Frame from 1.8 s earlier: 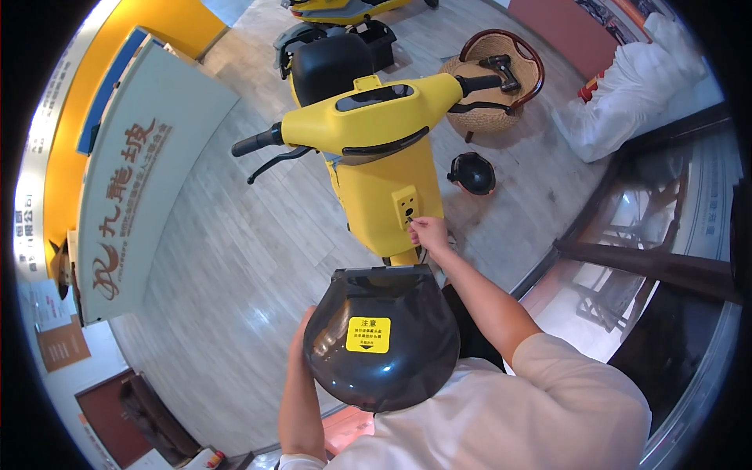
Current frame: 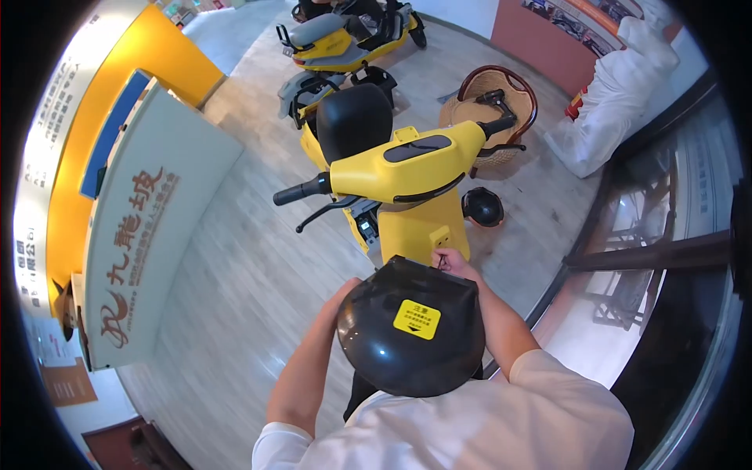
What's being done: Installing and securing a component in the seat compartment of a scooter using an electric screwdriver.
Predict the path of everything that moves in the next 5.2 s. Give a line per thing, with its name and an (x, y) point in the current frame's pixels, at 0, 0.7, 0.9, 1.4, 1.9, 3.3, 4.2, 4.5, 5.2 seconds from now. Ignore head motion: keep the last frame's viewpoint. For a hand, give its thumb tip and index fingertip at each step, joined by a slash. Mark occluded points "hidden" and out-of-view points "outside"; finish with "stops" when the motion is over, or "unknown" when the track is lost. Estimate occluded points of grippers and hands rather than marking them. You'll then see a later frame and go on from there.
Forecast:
grey scooter basket with dark hinged lid: (410, 327) (413, 318) (416, 317) (410, 319) (415, 313) (458, 271) (457, 277) (468, 279) (475, 275)
left hand: (363, 288)/(370, 289) (363, 310)/(365, 309) (366, 310)/(368, 310) (361, 313)/(362, 315) (362, 305)/(365, 308) (406, 305)/(406, 300) (420, 303)/(410, 298) (424, 300)/(419, 294) (432, 288)/(426, 280)
right hand: (434, 248)/(438, 259) (435, 250)/(431, 257) (442, 243)/(437, 253) (448, 253)/(438, 260) (444, 257)/(447, 255) (477, 183)/(480, 184) (485, 176)/(489, 183) (524, 184)/(518, 195) (517, 196)/(518, 192)

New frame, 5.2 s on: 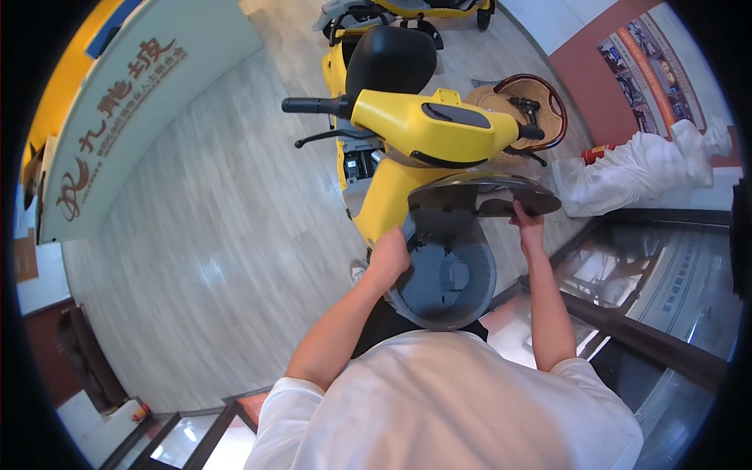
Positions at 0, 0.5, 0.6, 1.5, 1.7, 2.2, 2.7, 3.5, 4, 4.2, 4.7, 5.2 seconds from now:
grey scooter basket with dark hinged lid: (447, 256) (444, 247) (444, 246) (431, 241) (428, 243) (413, 236) (412, 235) (403, 278) (398, 302) (396, 310) (415, 253) (428, 233)
black cordless electric screwdriver: (528, 110) (528, 110) (528, 110) (528, 110) (528, 110) (528, 110) (528, 110) (526, 112) (514, 141) (527, 162) (534, 261) (518, 253)
left hand: (400, 251)/(397, 241) (393, 253)/(385, 242) (392, 253)/(384, 243) (387, 253)/(379, 241) (381, 252)/(374, 240) (379, 244)/(365, 234) (376, 246)/(362, 234) (346, 301)/(334, 279) (354, 303)/(349, 285) (354, 296)/(349, 280) (375, 253)/(369, 241) (382, 243)/(377, 235)
right hand: (516, 202)/(518, 199) (502, 188)/(499, 186) (497, 184)/(496, 182) (470, 236)/(473, 223) (466, 237)/(469, 225) (453, 234)/(455, 224) (447, 238)/(449, 231) (524, 125)/(529, 127) (510, 148)/(510, 149) (513, 174)/(516, 173) (522, 267)/(524, 266) (506, 260)/(509, 256)

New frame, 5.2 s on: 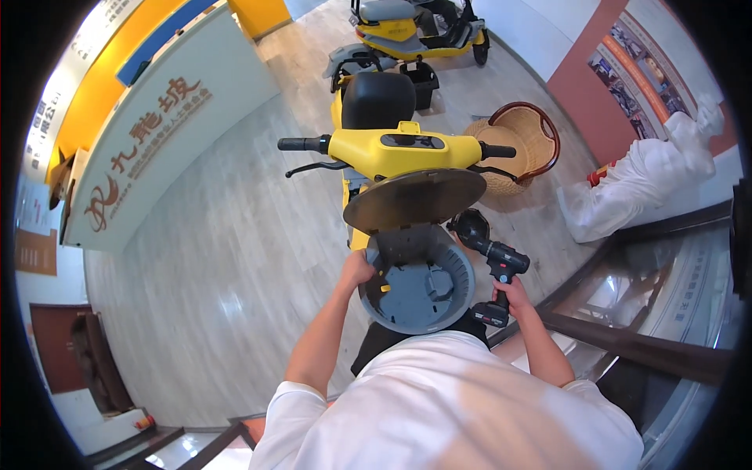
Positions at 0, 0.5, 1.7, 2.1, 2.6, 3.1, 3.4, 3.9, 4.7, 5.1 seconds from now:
grey scooter basket with dark hinged lid: (416, 260) (420, 257) (416, 256) (421, 254) (445, 263) (454, 264) (459, 262) (458, 265) (462, 263) (429, 266)
black cordless electric screwdriver: (502, 273) (486, 264) (469, 267) (472, 267) (483, 284) (489, 284) (489, 281) (492, 283) (487, 277) (462, 267)
left hand: (372, 269)/(369, 262) (377, 271)/(372, 260) (369, 259)/(364, 248) (374, 258)/(369, 249) (413, 273)/(400, 266) (411, 253)/(414, 265) (418, 247)/(419, 255) (421, 252)/(421, 260) (415, 249)/(412, 261) (377, 258)/(396, 266)
right hand: (494, 283)/(497, 279) (481, 282)/(479, 271) (463, 289)/(463, 272) (468, 291)/(468, 272) (489, 304)/(492, 281) (501, 301)/(504, 280) (503, 298)/(507, 277) (503, 301)/(506, 281) (499, 294)/(502, 275) (479, 284)/(478, 270)

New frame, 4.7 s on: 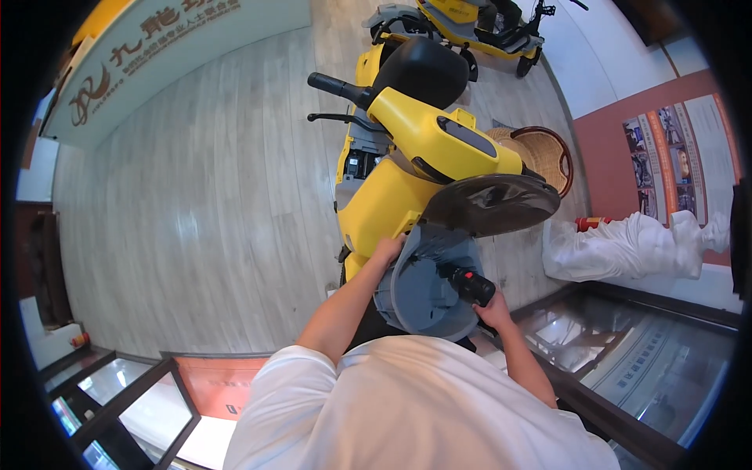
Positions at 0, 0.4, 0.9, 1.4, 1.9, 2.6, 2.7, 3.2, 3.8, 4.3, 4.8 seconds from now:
grey scooter basket with dark hinged lid: (444, 261) (416, 257) (411, 248) (413, 249) (410, 247) (413, 247) (411, 247) (418, 249) stops
black cordless electric screwdriver: (472, 288) (451, 272) (445, 265) stops
left hand: (403, 233)/(394, 242) (365, 234)/(380, 246) (361, 236)/(369, 241) (366, 233)/(373, 241) (362, 231)/(369, 239) (365, 233)/(370, 242) (364, 232)/(369, 241) (370, 232)/(364, 222) (384, 250)/(380, 249) (384, 252)/(382, 248) (387, 268)/(387, 265)
right hand: (474, 305)/(482, 287) (460, 291)/(463, 276) (455, 289)/(457, 276) unknown

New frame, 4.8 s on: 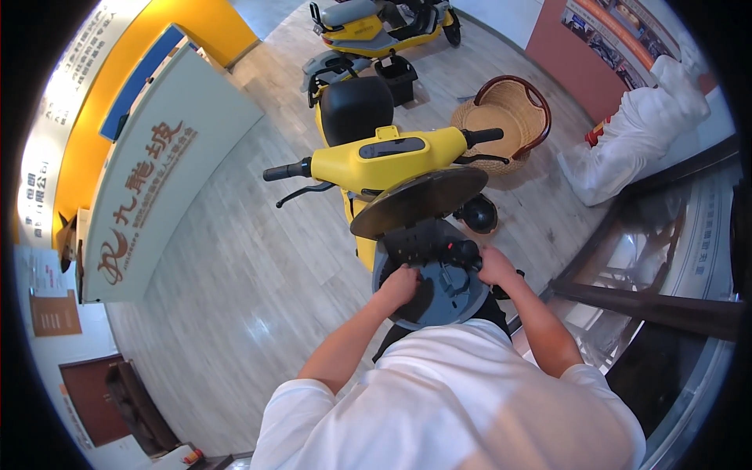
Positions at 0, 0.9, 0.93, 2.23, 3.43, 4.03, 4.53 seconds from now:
left hand: (414, 283)/(414, 280) (415, 277)/(414, 274) (414, 281)/(414, 278) (417, 310)/(414, 308) (410, 251)/(417, 252) stops
right hand: (485, 269)/(479, 257) (482, 274)/(481, 259) (482, 274)/(482, 260) (484, 276)/(480, 264) (478, 282)/(475, 263) stops

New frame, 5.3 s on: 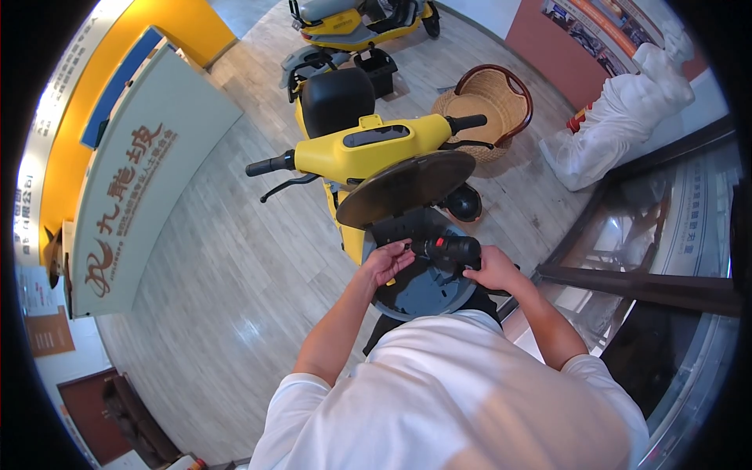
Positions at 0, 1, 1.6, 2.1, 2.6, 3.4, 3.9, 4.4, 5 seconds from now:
black cordless electric screwdriver: (459, 253) (440, 268) (436, 271) (437, 272) (439, 278) (439, 277) (437, 275) (437, 270) (433, 263)
left hand: (401, 243)/(409, 241) (396, 231)/(402, 232) (396, 232)/(401, 234) (398, 234)/(404, 235) (403, 240)/(407, 241) (404, 237)/(408, 238) (400, 238)/(402, 239) (395, 255)/(383, 245) (371, 268)/(371, 257)
right hand: (468, 276)/(464, 255) (461, 273)/(443, 254) (457, 275)/(431, 260) (458, 277)/(431, 262) (458, 281)/(433, 270) (460, 282)/(446, 260) (454, 276)/(441, 257) (455, 271)/(442, 253) (452, 266)/(441, 249)

